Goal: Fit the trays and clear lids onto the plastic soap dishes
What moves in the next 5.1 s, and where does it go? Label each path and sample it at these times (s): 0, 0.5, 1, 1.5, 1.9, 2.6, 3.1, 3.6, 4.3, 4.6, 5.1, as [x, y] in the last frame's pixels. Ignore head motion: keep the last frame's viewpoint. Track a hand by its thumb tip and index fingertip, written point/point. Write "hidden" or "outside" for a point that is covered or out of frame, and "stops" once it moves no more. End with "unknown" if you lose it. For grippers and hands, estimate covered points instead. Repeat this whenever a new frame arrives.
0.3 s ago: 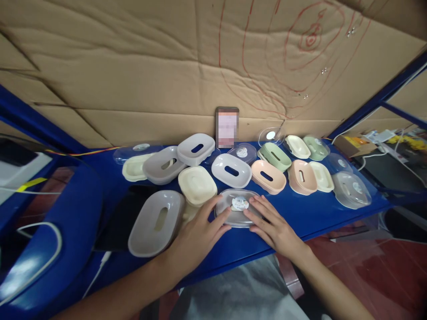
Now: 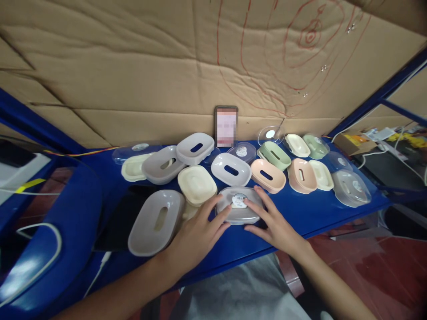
grey slotted soap dish: [239, 207] [238, 220] [247, 237] [228, 196] [231, 190] stops
clear lid with sticker: [239, 204] [238, 216] [248, 234] [228, 193] [231, 186] stops
peach slotted soap dish: [302, 176] [302, 176] [302, 176] [301, 174] [300, 175] [272, 212] [273, 205] [275, 226] [218, 225] [225, 225] [237, 225]
cream drip tray: [189, 212] [189, 212] [189, 212] [189, 212] [189, 212] [189, 212] [207, 229] [229, 230] [219, 227] [226, 225] [237, 223]
grey slotted soap dish: [157, 222] [157, 222] [157, 222] [157, 222] [157, 222] [157, 222] [172, 221] [185, 218] [169, 212] stops
cream drip tray: [197, 184] [197, 184] [197, 184] [191, 176] stops
left hand: [227, 223]/[230, 207] [234, 238]/[238, 217] [236, 256]/[245, 236] [213, 212]/[227, 201] [222, 228]/[239, 222] [222, 236]/[225, 234] [208, 245]/[216, 232] [222, 254]/[222, 227] [201, 236]/[205, 204] [212, 249]/[218, 230] [222, 246]/[230, 228]
right hand: [249, 226]/[245, 202] [265, 212]/[259, 191] [256, 193]/[247, 177] [297, 183]/[298, 175] [312, 195]/[308, 186] [284, 235]/[278, 230] [279, 226]/[274, 216] [281, 248]/[274, 240] [217, 252]/[213, 236] [238, 247]/[227, 239] [265, 131]/[265, 130]

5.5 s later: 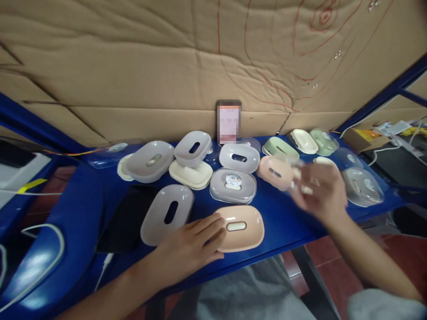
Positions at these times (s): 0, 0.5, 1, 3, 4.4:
grey slotted soap dish: [233, 188] [233, 188] [233, 188] [233, 188] [211, 215]
clear lid with sticker: [233, 184] [233, 184] [233, 184] [233, 184] [211, 211]
peach slotted soap dish: [237, 228] [243, 237] [244, 236] hidden [347, 141]
clear lid with sticker: [300, 182] [245, 231] [246, 232] hidden [348, 137]
pale lavender slotted soap dish: [240, 158] [240, 158] [240, 158] [240, 158] [232, 174]
left hand: [225, 251]/[228, 234] [220, 250]/[226, 249] [221, 249]/[229, 245] [220, 246]/[226, 244] [211, 228]/[229, 220]
right hand: [287, 181]/[288, 184] [234, 271]/[230, 239] [244, 261]/[236, 244] unknown

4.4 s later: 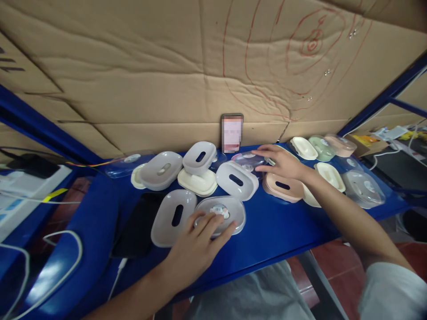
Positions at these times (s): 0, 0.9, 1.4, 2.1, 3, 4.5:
grey slotted soap dish: [220, 218] [222, 216] [223, 211] [220, 198] [236, 217] [234, 221]
clear lid with sticker: [220, 214] [236, 194] [243, 187] [243, 187] [243, 187] [236, 217]
cream drip tray: hidden [223, 217] [226, 253] [240, 223] [235, 218] hidden
clear lid with sticker: [248, 161] [288, 159] stops
pale lavender slotted soap dish: [237, 180] [249, 163] stops
left hand: [219, 234]/[235, 225] [224, 234]/[229, 222] [224, 230]/[231, 222] [214, 221]/[222, 210] [224, 236]/[229, 231] [228, 242]/[231, 216]
right hand: [256, 170]/[250, 154] [245, 234]/[237, 213] [243, 255]/[231, 249] [263, 234]/[253, 218] [253, 237]/[242, 224] [254, 235]/[242, 224]

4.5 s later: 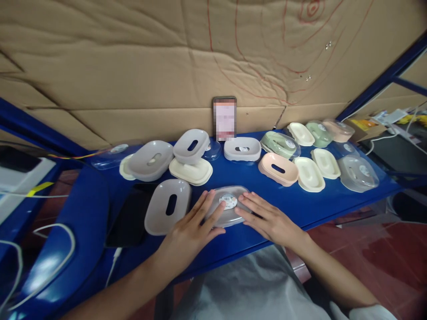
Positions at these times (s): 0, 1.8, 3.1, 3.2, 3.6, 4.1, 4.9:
grey slotted soap dish: [226, 207] [352, 130] [327, 127] stops
clear lid with sticker: [228, 204] [354, 125] [328, 123] stops
grey slotted soap dish: [168, 206] [168, 206] [226, 209] [228, 204] [238, 191] [224, 203] [232, 199]
cream drip tray: [191, 170] [191, 170] [191, 170] [191, 170] [196, 180] [208, 187] [231, 200]
peach slotted soap dish: [278, 169] [278, 169] [264, 178] [261, 175] [266, 172] stops
left hand: [222, 228]/[225, 203] [214, 218]/[223, 207] [219, 233]/[229, 224] [216, 225]/[229, 217] [193, 199]/[205, 192] [218, 220]/[226, 205] [213, 218]/[227, 207]
right hand: [249, 221]/[236, 210] [346, 139]/[367, 126] [271, 193]/[260, 182] [269, 194]/[257, 180] [248, 213]/[240, 199] [242, 224]/[230, 213] [247, 219]/[239, 206]

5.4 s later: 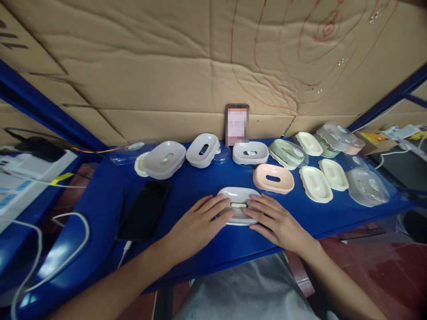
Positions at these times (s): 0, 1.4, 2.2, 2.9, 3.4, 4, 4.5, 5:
grey slotted soap dish: [239, 205] [237, 212] [235, 207] [207, 194] [211, 192] [234, 178] [236, 177] [241, 177]
clear lid with sticker: [291, 153] [238, 207] [237, 204] [208, 190] [212, 187] [235, 174] [236, 173] [242, 173]
grey slotted soap dish: [164, 159] [164, 159] [164, 159] [164, 159] [170, 155] [178, 158] [181, 151] [205, 189]
cream drip tray: [143, 164] [143, 164] [143, 164] [143, 162] [153, 160] [158, 165] [169, 162] [205, 222]
lavender slotted soap dish: [203, 150] [203, 150] [203, 150] [203, 150] [210, 150] [213, 149] stops
left hand: [222, 221]/[233, 214] [226, 228]/[235, 206] [227, 226]/[232, 207] [173, 172]/[174, 157] [169, 166]/[169, 158] [171, 176]/[173, 162] [173, 169]/[180, 159] [199, 222]/[215, 206]
right hand: [253, 226]/[243, 211] [249, 227]/[241, 210] [251, 223]/[240, 208] [267, 209]/[258, 194] [225, 214]/[217, 195] [245, 186]/[239, 178] [236, 194]/[232, 183] [229, 211]/[211, 201]

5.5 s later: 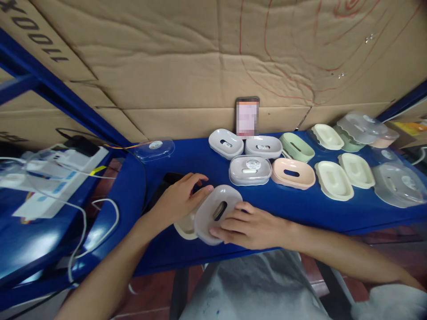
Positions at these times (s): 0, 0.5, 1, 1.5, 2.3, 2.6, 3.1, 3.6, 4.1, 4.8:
grey slotted soap dish: [250, 172] [250, 172] [250, 172] [250, 172] [250, 172] [250, 172] [250, 172] [250, 172] [250, 172] [231, 185]
clear lid with sticker: [251, 168] [251, 168] [251, 168] [251, 168] [251, 168] [251, 168] [251, 168] [251, 168] [251, 168] [231, 181]
grey slotted soap dish: [218, 213] [223, 213] [219, 213] [216, 204] [224, 200] [227, 199] [222, 202] [222, 205] [220, 197] [191, 159]
cream drip tray: [189, 221] [205, 225] [220, 213] [217, 204] [225, 200] [227, 198] hidden hidden hidden hidden
clear lid with sticker: [153, 149] [153, 149] [153, 149] [155, 150] [196, 157] [222, 185] [222, 198] [223, 200] [221, 194] [191, 154]
left hand: [211, 186]/[208, 181] [216, 194]/[223, 186] [215, 202]/[218, 197] [172, 163]/[168, 149] [198, 165]/[195, 153] [208, 200]/[217, 182] [214, 221]/[222, 178] [219, 225]/[227, 183] [217, 211]/[222, 181] [211, 188]/[223, 172]
right hand: [227, 233]/[212, 229] [225, 238]/[209, 236] [223, 236]/[210, 232] [229, 221]/[210, 216] [225, 223]/[219, 200] [238, 215]/[234, 175] [233, 219]/[219, 200] [235, 222]/[217, 215] [236, 216]/[223, 195] [252, 170]/[236, 160]

